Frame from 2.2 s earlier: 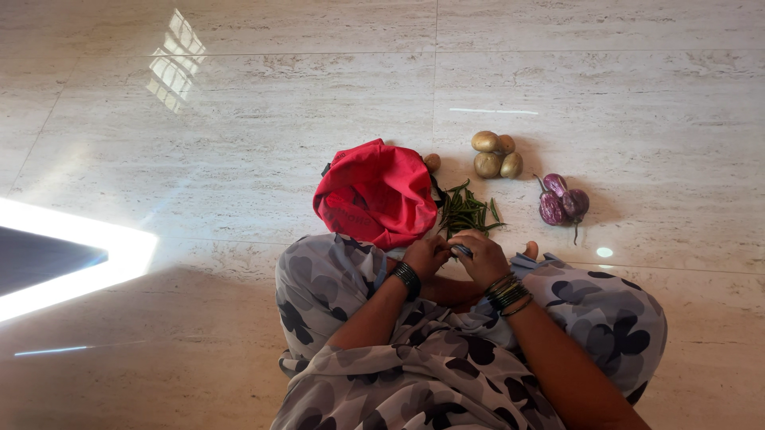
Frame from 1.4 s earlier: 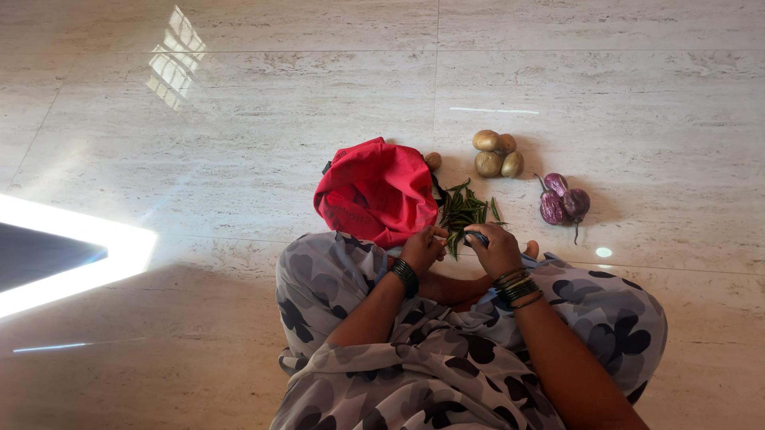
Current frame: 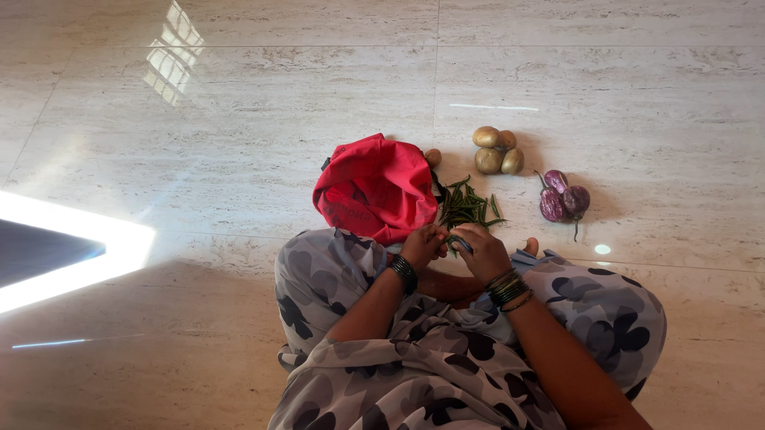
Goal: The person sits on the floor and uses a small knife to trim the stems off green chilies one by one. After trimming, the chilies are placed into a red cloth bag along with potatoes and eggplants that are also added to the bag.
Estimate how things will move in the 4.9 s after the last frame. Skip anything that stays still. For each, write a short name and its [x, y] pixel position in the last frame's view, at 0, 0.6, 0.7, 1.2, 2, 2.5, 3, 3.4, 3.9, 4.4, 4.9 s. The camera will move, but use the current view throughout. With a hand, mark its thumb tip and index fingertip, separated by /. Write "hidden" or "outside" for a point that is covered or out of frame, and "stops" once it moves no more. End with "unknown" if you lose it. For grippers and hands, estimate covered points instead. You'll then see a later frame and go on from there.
small dark blue cloth: [460, 244] [477, 234] [480, 232] [488, 228] [480, 226] [487, 225] [510, 222] [477, 238] [463, 248] [468, 248] [480, 247]
green chili: hidden hidden hidden hidden hidden hidden [383, 190] [451, 224] [450, 241] [450, 239] [459, 240]
left hand: [442, 236]/[447, 236] [440, 225]/[434, 223] [427, 206]/[423, 206] [367, 208]/[367, 209] [368, 209]/[367, 213] [364, 201]/[366, 207] [377, 189]/[375, 187] [438, 225]/[440, 225] [447, 237]/[451, 244] [441, 233]/[445, 239] [456, 241]/[457, 233]
right hand: [453, 244]/[453, 230] [470, 231]/[469, 222] [473, 231]/[472, 222] [482, 217]/[483, 206] [476, 214]/[474, 207] [482, 213]/[480, 205] [507, 216]/[509, 203] [471, 238]/[468, 227] [455, 249]/[454, 232] [457, 247]/[453, 235] [467, 240]/[465, 233]

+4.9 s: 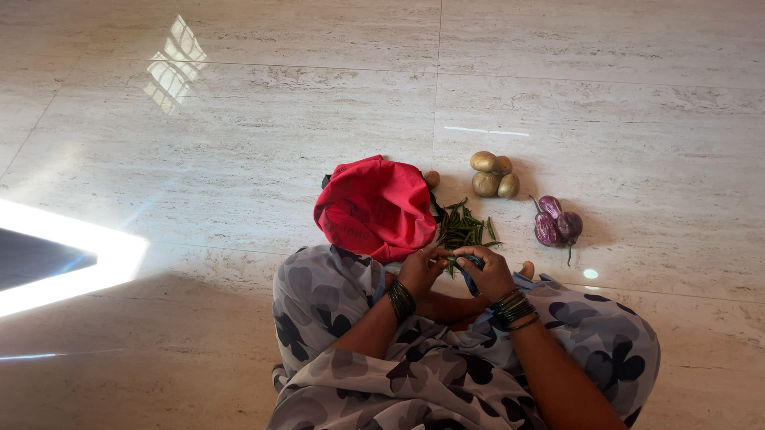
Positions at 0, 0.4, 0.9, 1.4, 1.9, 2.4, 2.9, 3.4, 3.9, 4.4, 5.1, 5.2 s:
small dark blue cloth: [471, 268] [468, 268] [463, 265] [470, 264] [469, 260] [468, 260] [461, 264] [471, 260] [460, 265] [469, 262] [455, 265] [458, 264]

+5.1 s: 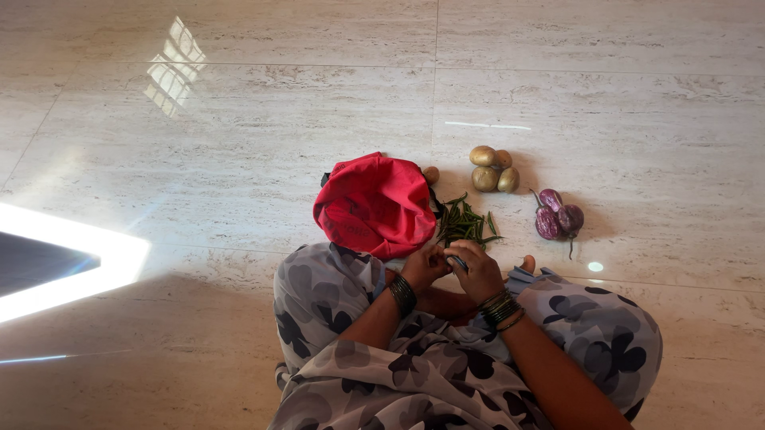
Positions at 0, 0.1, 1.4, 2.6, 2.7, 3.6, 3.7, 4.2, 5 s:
small dark blue cloth: [458, 262] [462, 260] [473, 255] [464, 261] [465, 261] [469, 264] [466, 263] [476, 261] [468, 262]
left hand: [451, 269]/[446, 260] [452, 269]/[448, 260] [441, 249]/[443, 247] [445, 254]/[444, 256] [447, 258]/[445, 257] stops
right hand: [451, 262]/[448, 250] [454, 257]/[452, 247] [465, 249]/[464, 239] [454, 261]/[451, 250] [455, 261]/[452, 249] [458, 258]/[457, 248] [456, 261]/[454, 251] [465, 254]/[464, 246] [460, 261]/[455, 252]

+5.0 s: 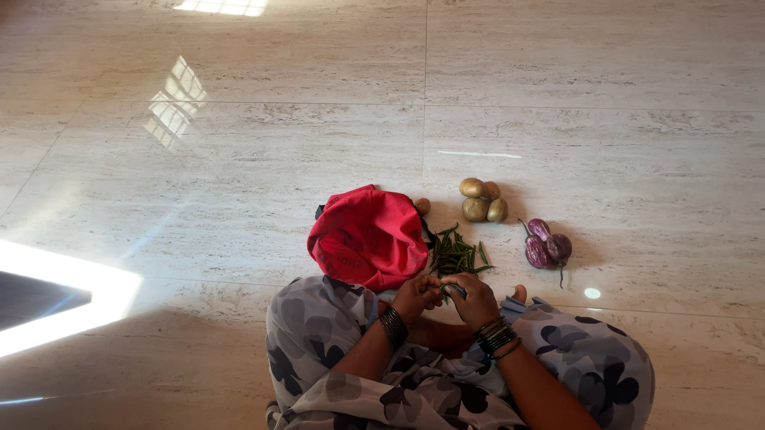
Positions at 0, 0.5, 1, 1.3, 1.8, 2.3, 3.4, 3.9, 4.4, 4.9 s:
right hand: [449, 289]/[444, 280] [453, 284]/[452, 275] [448, 288]/[447, 280] [453, 286]/[452, 279] [449, 294]/[444, 286] [449, 291]/[447, 284] [456, 282]/[453, 275] [446, 289]/[441, 279] [450, 287]/[448, 278] [457, 277]/[460, 266]

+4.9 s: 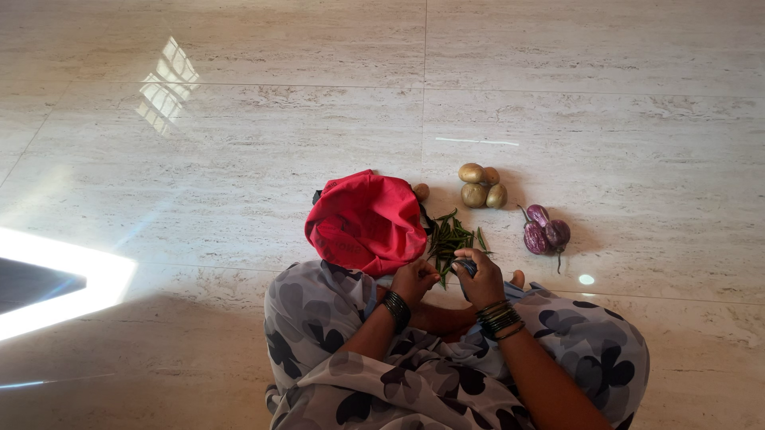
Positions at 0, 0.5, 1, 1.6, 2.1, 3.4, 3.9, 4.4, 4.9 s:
small dark blue cloth: [466, 269] [446, 279] [446, 277] [453, 276] [456, 272] [500, 282] [456, 287] [420, 306] [420, 306]
red cloth bag: [366, 223] [366, 223] [366, 223] [366, 223] [366, 223] [366, 223] [366, 223] [378, 232] [375, 238]
left hand: [438, 277]/[433, 275] [433, 274]/[434, 274] [430, 273]/[430, 273] [428, 269]/[429, 271] [435, 277]/[435, 268] [353, 238]/[351, 233] [376, 225]/[368, 211] [346, 228]/[349, 223] [348, 232]/[346, 208]
right hand: [456, 265]/[459, 254] [440, 281]/[439, 271] [439, 279]/[440, 267] [444, 276]/[443, 267] [446, 274]/[449, 269] [491, 269]/[491, 265] [446, 282]/[446, 278] [417, 285]/[422, 275] [524, 240]/[556, 220]

